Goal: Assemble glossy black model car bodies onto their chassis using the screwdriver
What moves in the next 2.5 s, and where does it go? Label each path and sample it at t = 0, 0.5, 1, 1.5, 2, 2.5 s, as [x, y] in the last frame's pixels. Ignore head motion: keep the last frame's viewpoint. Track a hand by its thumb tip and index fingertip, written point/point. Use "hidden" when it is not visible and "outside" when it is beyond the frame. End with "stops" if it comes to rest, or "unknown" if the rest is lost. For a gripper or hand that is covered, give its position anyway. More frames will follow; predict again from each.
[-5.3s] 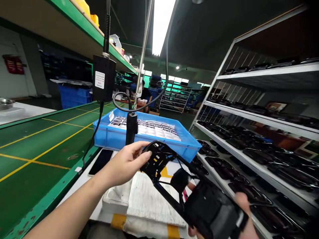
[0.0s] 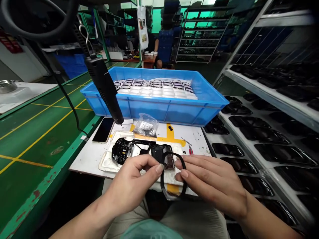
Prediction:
black-rimmed clear model car window: [173, 176] [153, 170] [167, 177] [167, 173] [179, 169] [194, 164]
left hand: [163, 164]/[160, 176] [144, 164]/[144, 172] [154, 167]/[153, 179] [156, 165]/[155, 175] [143, 157]/[140, 164] [140, 170]/[147, 139]
right hand: [185, 182]/[179, 181] [180, 203]/[177, 182] [178, 183]/[176, 189] [175, 173]/[177, 187] [186, 169]/[186, 183] [198, 165]/[202, 179]

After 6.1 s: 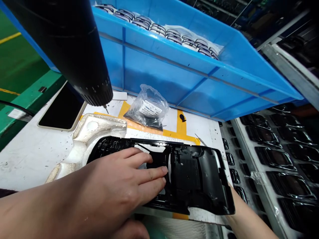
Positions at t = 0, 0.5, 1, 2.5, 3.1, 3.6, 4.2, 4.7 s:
glossy black model car body: [162, 176] [162, 175] [160, 173] [155, 168] [154, 166] [155, 167] [154, 170] [159, 170]
left hand: [153, 236]/[166, 183] [153, 191]/[168, 179] [147, 202]/[165, 182] [143, 204]/[148, 186] [142, 202]/[148, 181] [143, 205]/[147, 182] [141, 206]/[150, 182] [143, 205]/[153, 178]

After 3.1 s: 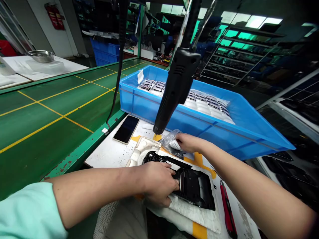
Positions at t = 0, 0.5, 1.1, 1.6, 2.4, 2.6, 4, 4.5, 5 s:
right hand: [173, 145]/[176, 144] [167, 133]/[170, 134] [149, 138]/[149, 140] [150, 145]/[150, 149] [147, 145]/[146, 145] [146, 143]/[147, 144] [157, 136]/[160, 140] [139, 143]/[141, 144] [144, 144]/[147, 140]

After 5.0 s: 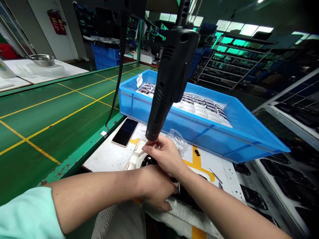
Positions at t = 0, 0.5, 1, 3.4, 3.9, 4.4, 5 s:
glossy black model car body: [178, 185] [175, 182] [173, 180] [175, 182] stops
black electric screwdriver: [170, 81] [205, 96] [235, 171] outside outside outside hidden
left hand: [171, 208]/[175, 193] [170, 209]/[175, 196] [172, 208]/[176, 196] [185, 147]/[180, 143] [177, 151]/[174, 147] [183, 148]/[181, 142] [221, 207]/[207, 196]
right hand: [142, 147]/[146, 143] [194, 105]/[201, 98] [254, 147]/[224, 152] unknown

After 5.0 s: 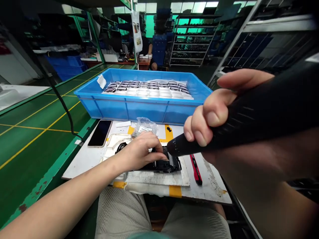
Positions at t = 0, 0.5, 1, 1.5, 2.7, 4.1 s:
glossy black model car body: [149, 158] [149, 158] [147, 157] [148, 156] [149, 158] [188, 187]
black electric screwdriver: hidden hidden [154, 132] [146, 130] [156, 72] [138, 102]
left hand: [169, 159]/[160, 156] [165, 162]/[154, 158] [149, 176]/[151, 144] [149, 172]/[151, 144] [152, 176]/[153, 142] [191, 225]/[179, 175]

